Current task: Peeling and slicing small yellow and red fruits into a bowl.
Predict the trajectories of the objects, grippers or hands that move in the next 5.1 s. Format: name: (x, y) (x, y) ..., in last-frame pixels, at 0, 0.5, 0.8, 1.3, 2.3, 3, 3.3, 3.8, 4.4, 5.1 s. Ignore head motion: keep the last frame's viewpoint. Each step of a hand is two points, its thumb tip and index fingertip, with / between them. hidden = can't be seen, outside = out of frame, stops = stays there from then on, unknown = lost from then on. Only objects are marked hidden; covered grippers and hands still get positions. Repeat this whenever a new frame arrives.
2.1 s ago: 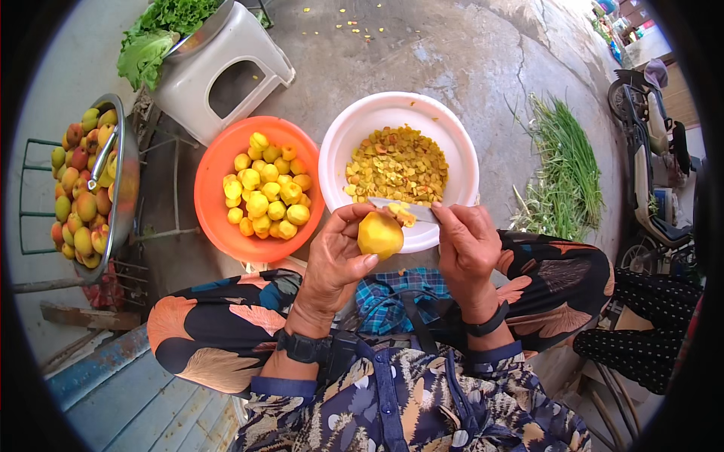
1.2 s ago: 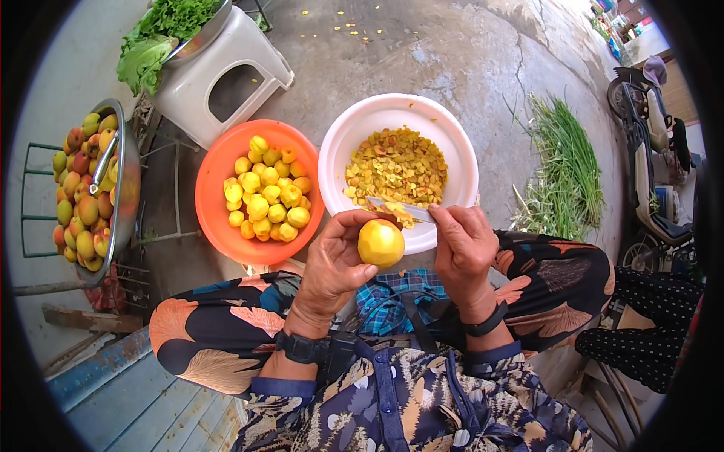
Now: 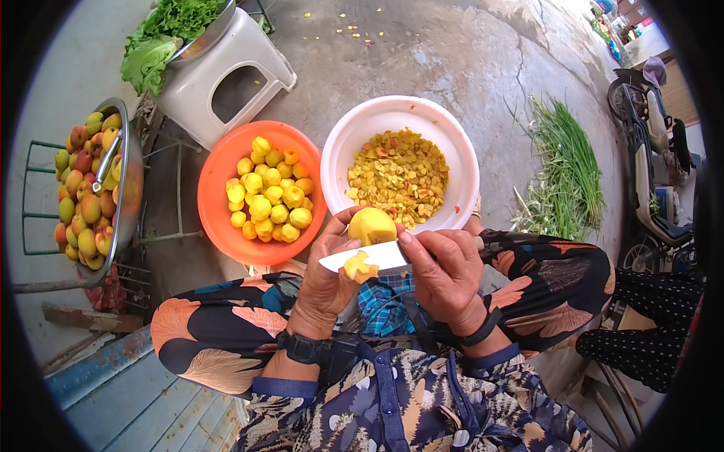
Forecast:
yellow peach: (372, 229) (377, 235) (378, 235) (378, 240) (379, 237) (378, 234) (385, 243) (403, 257) (396, 219) (399, 218)
paring knife: (378, 257) (374, 255) (374, 255) (415, 201) (422, 198) (391, 237) (418, 198) (408, 202) (444, 205) (392, 235)
left hand: (356, 238)/(361, 204) (356, 258)/(366, 211) (354, 255)/(364, 211) (370, 254)/(368, 208) (374, 261)/(374, 205) (384, 258)/(375, 207) (388, 260)/(380, 212) (405, 271)/(413, 206) (402, 229)/(385, 178) (376, 222)/(382, 197)
right hand: (413, 257)/(405, 230) (410, 261)/(400, 229) (410, 262)/(399, 230) (446, 217)/(438, 199) (450, 218)/(445, 199) (426, 243)/(415, 215) (447, 215)/(442, 201) (436, 218)/(431, 200) (468, 225)/(466, 206) (424, 247)/(419, 219)

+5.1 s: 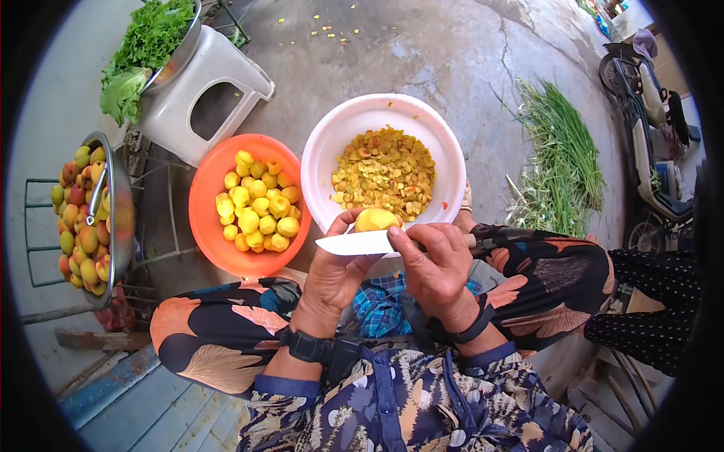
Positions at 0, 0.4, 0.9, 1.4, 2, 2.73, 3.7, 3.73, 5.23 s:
yellow peach: (377, 224) (372, 227) (368, 233) (359, 236) (364, 237) (362, 237) (368, 239) stops
paring knife: (369, 243) (362, 247) (369, 243) (387, 230) (362, 261) (383, 239) (373, 245) (378, 239) (371, 257)
left hand: (351, 231)/(360, 203) (347, 236)/(358, 207) (353, 238)/(358, 215) (350, 242)/(351, 210) (354, 260)/(357, 211) (363, 259)/(356, 208) (368, 266)/(364, 210) (368, 264)/(363, 209) (377, 270)/(357, 223)
right hand: (404, 252)/(393, 226) (401, 252)/(385, 226) (407, 248)/(390, 222) (419, 234)/(409, 214) (400, 260)/(385, 236) (415, 242)/(405, 218) (402, 252)/(389, 227) (408, 245)/(398, 221) (407, 255)/(393, 232)

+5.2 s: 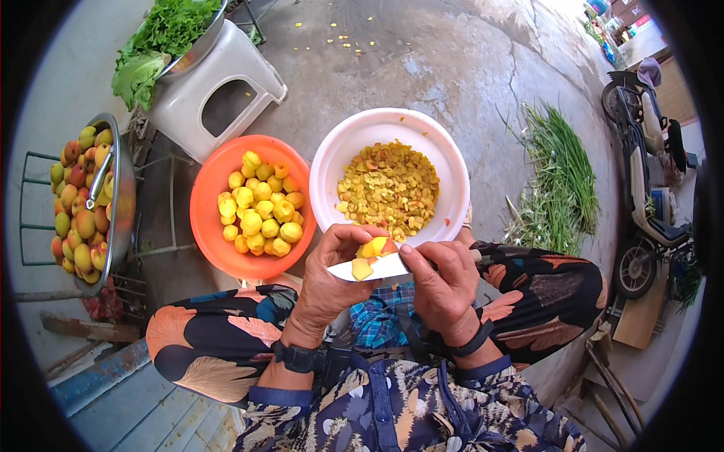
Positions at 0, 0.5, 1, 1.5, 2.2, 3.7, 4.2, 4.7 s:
paring knife: (381, 267) (404, 243) (414, 225) (366, 270) (374, 260) (391, 251) (377, 263) (393, 247)
left hand: (384, 279)/(369, 233) (382, 282)/(373, 232) (373, 267)/(362, 218) (347, 250)/(360, 220) (350, 256)/(362, 226) (363, 263)/(365, 226) (367, 269)/(365, 228) (373, 276)/(366, 223)
right hand: (414, 267)/(405, 244) (435, 248)/(431, 227) (439, 238)/(435, 220) (399, 274)/(390, 248) (410, 268)/(398, 240) (424, 255)/(416, 234) (411, 268)/(399, 241) (427, 251)/(419, 231)

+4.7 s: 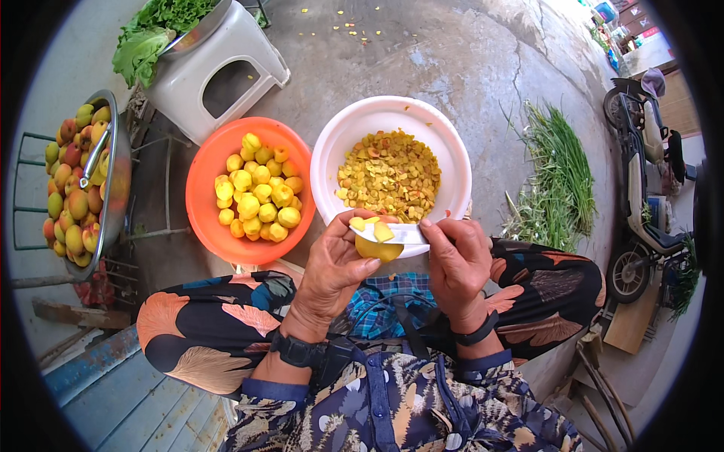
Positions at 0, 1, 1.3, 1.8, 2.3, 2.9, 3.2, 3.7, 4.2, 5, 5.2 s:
yellow peach: (379, 241) (374, 237) (378, 245) (370, 239) (356, 228) (366, 229) (367, 234) (366, 234) (369, 237) (371, 241) (368, 232)
paring knife: (398, 234) (374, 255) (415, 212) (394, 239) (411, 213) (367, 257) (367, 254) (383, 248) (376, 252) (412, 222) (384, 250)
left hand: (378, 263)/(370, 208) (375, 265)/(368, 213) (378, 266)/(372, 213) (375, 264)/(367, 209) (347, 242)/(364, 200) (342, 242)/(364, 208) (334, 245)/(363, 212) (344, 243)/(364, 211) (348, 253)/(363, 215) (367, 261)/(370, 209) (363, 257)/(368, 202)
right hand: (431, 240)/(425, 218) (410, 260)/(400, 233) (439, 230)/(436, 210) (422, 246)/(417, 222) (438, 228)/(434, 209) (401, 258)/(394, 234) (404, 260)/(394, 230) (417, 253)/(407, 225) (412, 255)/(399, 229) (437, 232)/(433, 211) (418, 252)/(409, 227)

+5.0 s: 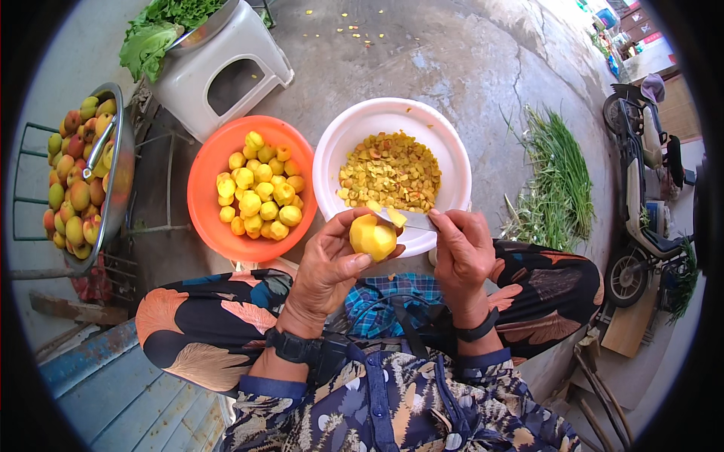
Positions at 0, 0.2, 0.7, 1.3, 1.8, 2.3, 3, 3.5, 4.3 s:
paring knife: (413, 220) (385, 247) (379, 245) (376, 252) (404, 221) (363, 256) (372, 250) (400, 224) (424, 198)
left hand: (368, 257)/(371, 206) (365, 253)/(370, 200) (371, 257)/(369, 204) (373, 263)/(362, 210) (350, 231)/(360, 196) (342, 242)/(357, 207) (347, 246)/(352, 208) (362, 255)/(365, 205) (368, 270)/(363, 203)
right hand: (437, 230)/(433, 209) (418, 250)/(410, 224) (410, 252)/(401, 224) (413, 252)/(402, 225) (429, 230)/(427, 210) (397, 262)/(389, 231) (408, 254)/(397, 225) (428, 236)/(422, 213) (450, 213)/(447, 196)

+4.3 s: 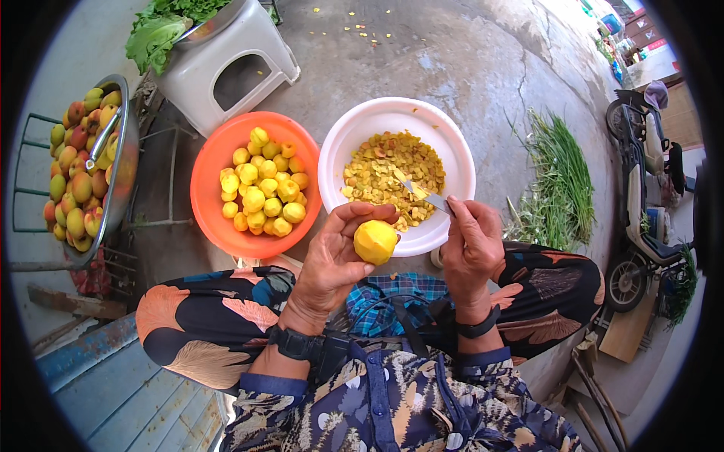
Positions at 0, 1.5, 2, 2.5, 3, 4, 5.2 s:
paring knife: (430, 198) (381, 192) (396, 191) (394, 202) (416, 201) (409, 184) (386, 179)
left hand: (374, 267)/(370, 201) (254, 172)/(248, 168) (283, 210)/(273, 212) (284, 201)/(282, 204) (398, 218)/(411, 187) (101, 198)/(88, 183) (83, 212)/(69, 202)
right hand: (454, 214)/(452, 196) (409, 210)/(405, 196) (420, 211)/(416, 194) (419, 216)/(415, 195) (434, 210)/(432, 194) (415, 200)/(411, 189) (407, 196)/(399, 185)

